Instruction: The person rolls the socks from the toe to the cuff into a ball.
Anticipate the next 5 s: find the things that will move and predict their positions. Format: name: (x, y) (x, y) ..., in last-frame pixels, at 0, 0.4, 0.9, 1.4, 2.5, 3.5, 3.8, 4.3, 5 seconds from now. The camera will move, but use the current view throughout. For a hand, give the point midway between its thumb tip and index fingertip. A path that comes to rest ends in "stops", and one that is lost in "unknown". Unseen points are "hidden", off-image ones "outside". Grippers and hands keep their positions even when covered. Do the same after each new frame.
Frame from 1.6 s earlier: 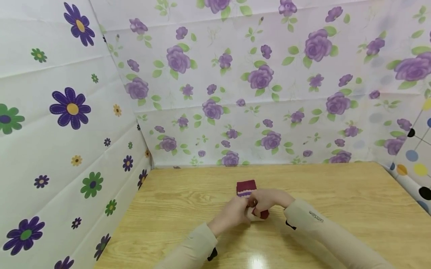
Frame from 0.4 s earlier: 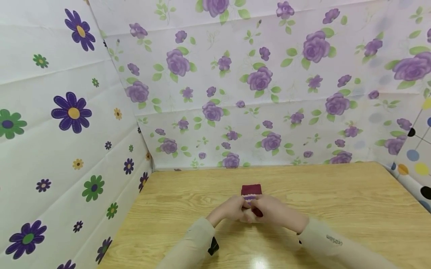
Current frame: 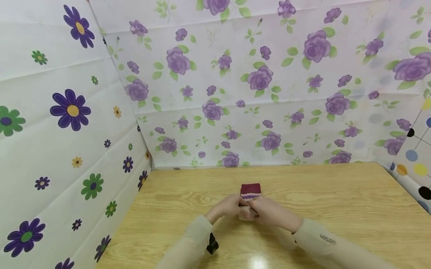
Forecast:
left hand: (245, 210) (246, 206) (247, 204) (247, 209) (245, 203) (245, 201) (246, 202) (246, 201) (249, 204)
right hand: (249, 211) (250, 209) (251, 206) (251, 204) (250, 198) (252, 205) (251, 206) (252, 204) (252, 201)

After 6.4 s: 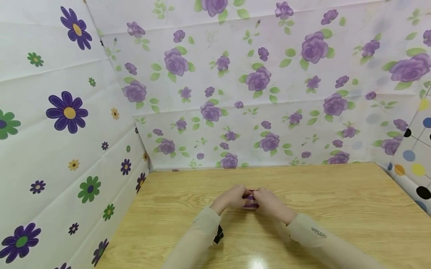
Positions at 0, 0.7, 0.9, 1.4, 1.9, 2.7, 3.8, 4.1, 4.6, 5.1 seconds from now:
maroon and purple striped socks: (251, 200) (254, 198) (255, 199) (260, 205) (256, 202) (257, 204) (256, 205) (256, 199) (256, 194) (253, 192)
left hand: (249, 198) (248, 200) (247, 201) (251, 205) (251, 203) (251, 206) (250, 201) (250, 191) (252, 188) (246, 181)
right hand: (253, 203) (253, 200) (254, 199) (256, 204) (255, 200) (256, 207) (250, 206) (250, 199) (250, 192) (247, 192)

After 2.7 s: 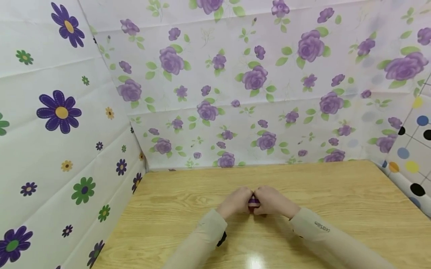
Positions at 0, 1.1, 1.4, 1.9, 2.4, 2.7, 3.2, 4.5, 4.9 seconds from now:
maroon and purple striped socks: (254, 203) (253, 204) (253, 198) (253, 193) stops
left hand: (248, 205) (247, 200) (247, 190) (249, 187) (243, 180) (244, 180) (247, 184) (244, 181) (251, 186)
right hand: (253, 206) (247, 206) (247, 198) (247, 191) (244, 191) (245, 188) (250, 184) (248, 180) (251, 185)

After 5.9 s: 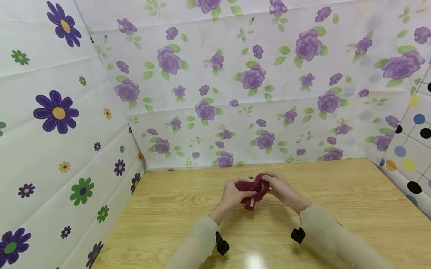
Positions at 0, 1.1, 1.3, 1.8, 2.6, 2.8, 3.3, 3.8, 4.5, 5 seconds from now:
maroon and purple striped socks: (252, 191) (257, 197) (255, 202) (250, 200) (242, 187) (239, 179) (240, 172) (244, 176) (247, 184) (249, 186)
left hand: (249, 185) (254, 194) (253, 194) (248, 191) (236, 180) (232, 171) (233, 164) (237, 169) (249, 179) (251, 178)
right hand: (255, 175) (253, 186) (252, 184) (253, 183) (251, 180) (246, 183) (243, 181) (252, 177) (253, 179) (252, 175)

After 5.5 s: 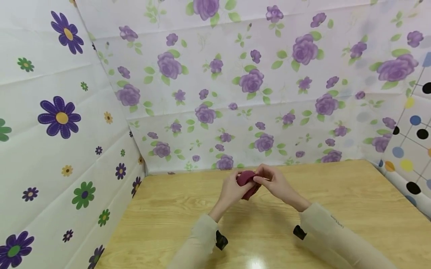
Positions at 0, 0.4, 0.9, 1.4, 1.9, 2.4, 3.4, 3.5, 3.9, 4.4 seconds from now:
maroon and purple striped socks: (249, 184) (246, 183) (240, 180) (245, 183) (253, 194) (255, 191) (260, 197) (260, 197) (263, 198) (266, 198)
left hand: (248, 176) (246, 177) (238, 173) (240, 177) (249, 185) (244, 186) (253, 193) (254, 194) (251, 192) (250, 193)
right hand: (251, 176) (248, 177) (246, 186) (251, 177) (249, 186) (252, 188) (253, 196) (253, 196) (257, 195) (260, 195)

